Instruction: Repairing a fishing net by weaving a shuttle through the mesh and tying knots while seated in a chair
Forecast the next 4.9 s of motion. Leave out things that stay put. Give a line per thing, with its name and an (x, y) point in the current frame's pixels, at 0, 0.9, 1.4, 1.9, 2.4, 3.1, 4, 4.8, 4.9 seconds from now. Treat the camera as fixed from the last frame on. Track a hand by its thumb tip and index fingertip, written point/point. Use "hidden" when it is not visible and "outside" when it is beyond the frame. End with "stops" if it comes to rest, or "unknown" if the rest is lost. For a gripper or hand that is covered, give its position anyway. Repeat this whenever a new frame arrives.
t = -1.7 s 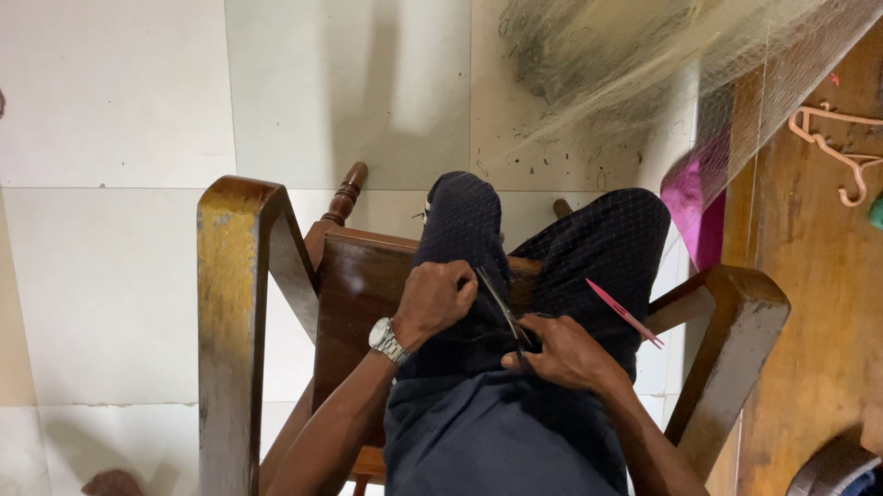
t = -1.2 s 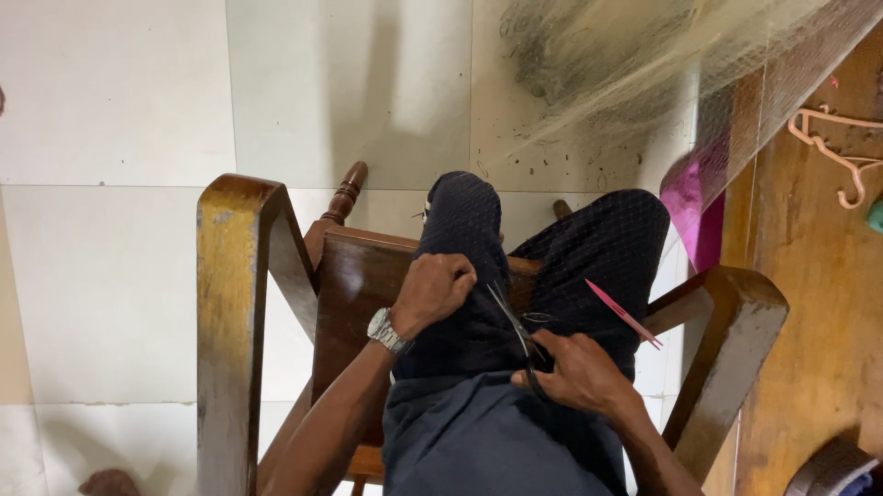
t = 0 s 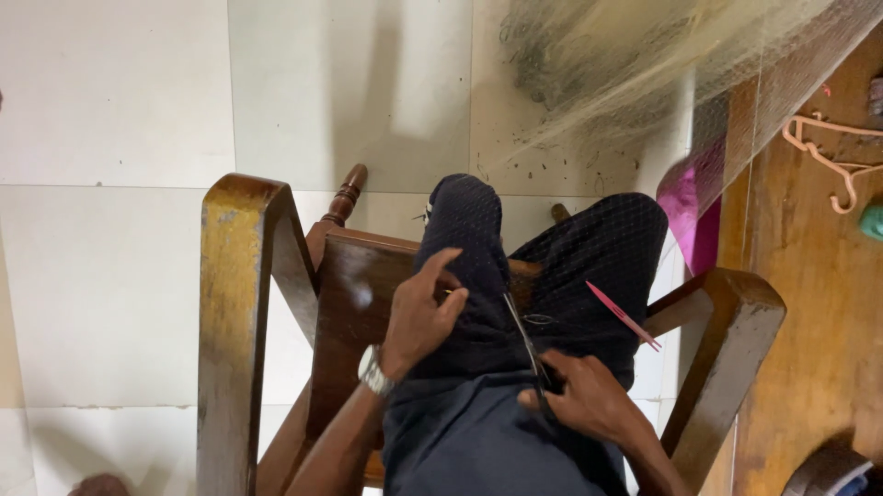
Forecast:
black-handled scissors: (530, 351) (363, 312) (367, 319) (363, 333) stops
pink netting shuttle: (622, 316) (607, 308) (621, 361) (616, 310) (550, 257) (537, 270) (385, 427) (526, 289) (519, 286)
translucent fishing net: (660, 83) (660, 83) (660, 83) (660, 83) (667, 62) (671, 65) (643, 66) (612, 81) (609, 80)
left hand: (466, 294)/(465, 259) (371, 322)/(354, 313) (363, 324)/(348, 311) (474, 296)/(481, 287) (498, 286)/(499, 275) (483, 284)/(474, 284) (490, 325)/(486, 313) (516, 341)/(518, 335) (516, 341)/(517, 336)
right hand: (522, 395)/(538, 383) (622, 324)/(622, 307) (639, 387)/(637, 362) (598, 314)/(580, 304) (551, 272)/(537, 265) (537, 283)/(522, 275) (437, 414)/(411, 413) (557, 292)/(541, 285) (546, 291)/(541, 288)

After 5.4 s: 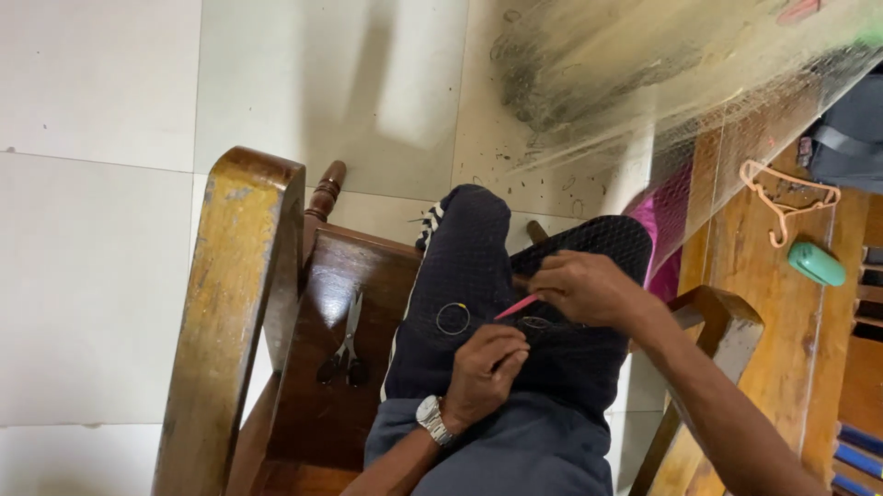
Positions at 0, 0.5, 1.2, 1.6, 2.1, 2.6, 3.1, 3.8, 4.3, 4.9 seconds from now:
pink netting shuttle: (528, 300) (494, 299) (376, 334) (366, 358) (356, 364) (359, 355) (528, 262) (518, 318) (497, 302) (489, 234)
left hand: (524, 348)/(527, 346) (518, 345)/(523, 342) (486, 315)/(480, 307) (486, 314)/(483, 306) (488, 312)/(485, 307) (491, 314)/(491, 315) (492, 314)/(491, 311) (497, 314)/(493, 314) (497, 312)/(496, 312) (496, 308)/(500, 311)
right hand: (536, 291)/(527, 288) (500, 298)/(501, 302) (394, 330)/(405, 331) (386, 349)/(379, 362) (369, 360)/(367, 366) (376, 356)/(365, 359) (524, 265)/(519, 265) (534, 331)/(527, 314) (516, 319)/(509, 296) (486, 237)/(485, 249)

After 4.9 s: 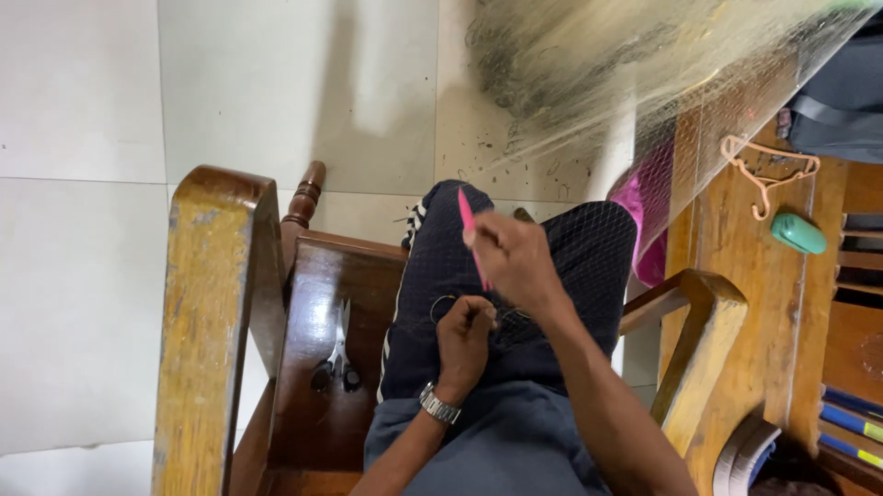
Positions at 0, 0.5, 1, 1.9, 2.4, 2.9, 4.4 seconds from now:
pink netting shuttle: (473, 238) (368, 410) (340, 369) (361, 401) (413, 311) (519, 304) (394, 418)
left hand: (486, 309)/(490, 312) (481, 318)/(484, 317) (482, 317)/(485, 321) (473, 325)/(474, 330) (467, 315)/(476, 331) (474, 309)/(487, 330) (490, 316)/(500, 332)
right hand: (471, 241)/(471, 254) (392, 400)/(375, 402) (350, 373)/(349, 372) (351, 412)/(356, 414) (432, 319)/(425, 315) (538, 300)/(527, 296) (407, 410)/(387, 412)

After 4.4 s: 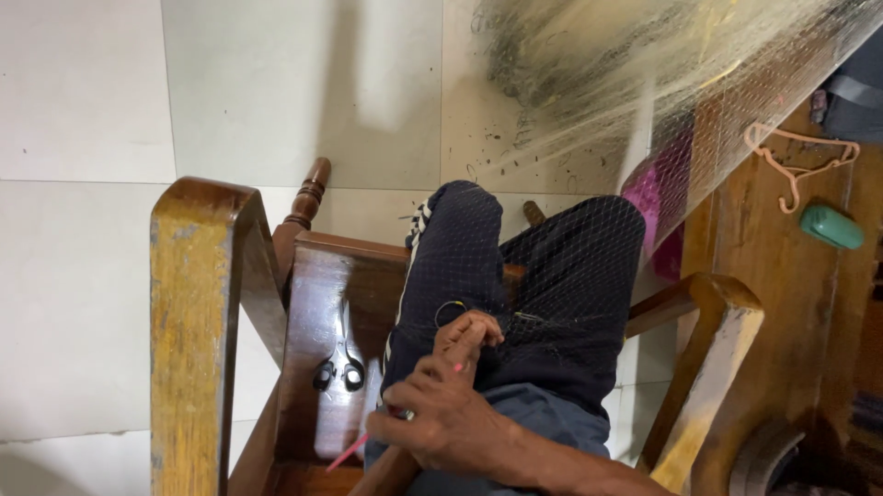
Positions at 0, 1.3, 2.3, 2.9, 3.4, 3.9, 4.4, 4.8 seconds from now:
pink netting shuttle: (379, 428) (524, 303) (506, 312) (412, 352) (368, 372) (415, 424) (428, 423) (426, 430)
translucent fishing net: (637, 83) (700, 110) (683, 106) (670, 97) (657, 82) (668, 104) (676, 104) (665, 106)
left hand: (483, 321)/(495, 337) (515, 384)/(519, 378) (491, 363)/(489, 359) (476, 376)/(475, 364) (433, 341)/(435, 329) (438, 341)/(439, 330) (454, 314)/(462, 309) (468, 314)/(471, 308)
right hand: (393, 421)/(373, 422) (535, 308)/(522, 295) (516, 315)/(506, 306) (425, 355)/(426, 350) (440, 338)/(455, 345) (423, 411)/(412, 402) (434, 412)/(425, 411) (431, 417)/(424, 419)

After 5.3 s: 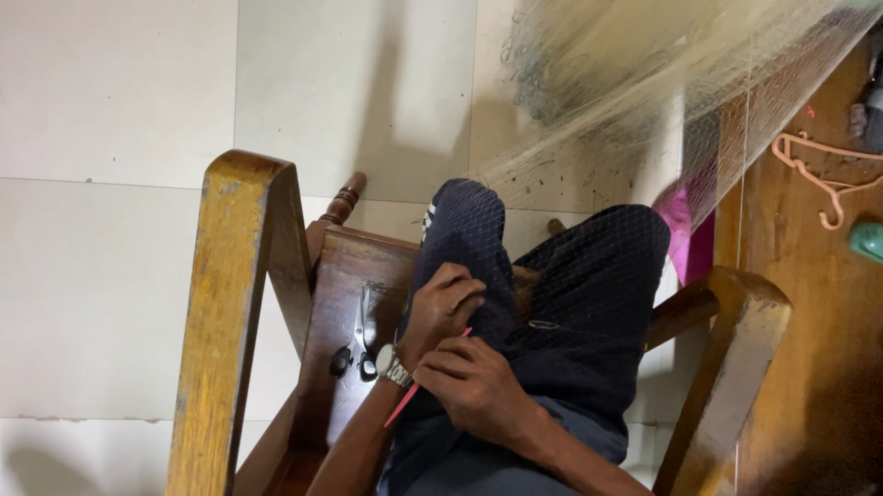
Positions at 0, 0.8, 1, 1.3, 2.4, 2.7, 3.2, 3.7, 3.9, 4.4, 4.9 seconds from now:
pink netting shuttle: (417, 384) (407, 382) (434, 365) (555, 316) (533, 346) (535, 331) (527, 337) (527, 323) (529, 323) (594, 343) hidden
left hand: (483, 293)/(483, 285) (487, 295)/(484, 291) (485, 291)/(484, 295) (486, 289)/(489, 298) (475, 289)/(479, 296) (474, 289)/(478, 293) (467, 279)/(468, 290) (470, 282)/(473, 290) (469, 282)/(472, 291) (474, 286)/(476, 290) (471, 291)/(476, 293)
right hand: (422, 373)/(417, 374) (424, 363)/(411, 367) (455, 354)/(440, 349) (524, 310)/(514, 305) (542, 361)/(530, 349) (546, 360)/(531, 326) (529, 354)/(525, 333) (534, 334)/(533, 345) (534, 331)/(541, 348) (591, 358)/(552, 350) (322, 489)/(326, 482)

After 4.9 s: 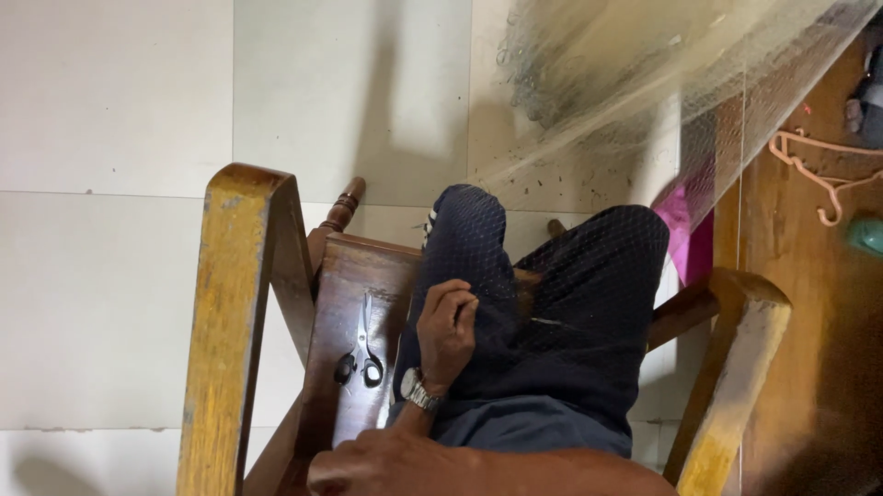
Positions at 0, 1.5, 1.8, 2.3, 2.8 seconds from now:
pink netting shuttle: hidden hidden hidden (525, 293) (517, 315)
right hand: outside/(330, 495) (317, 477)/(294, 472) (315, 474)/(291, 466) (552, 304)/(545, 298) (537, 327)/(531, 315)

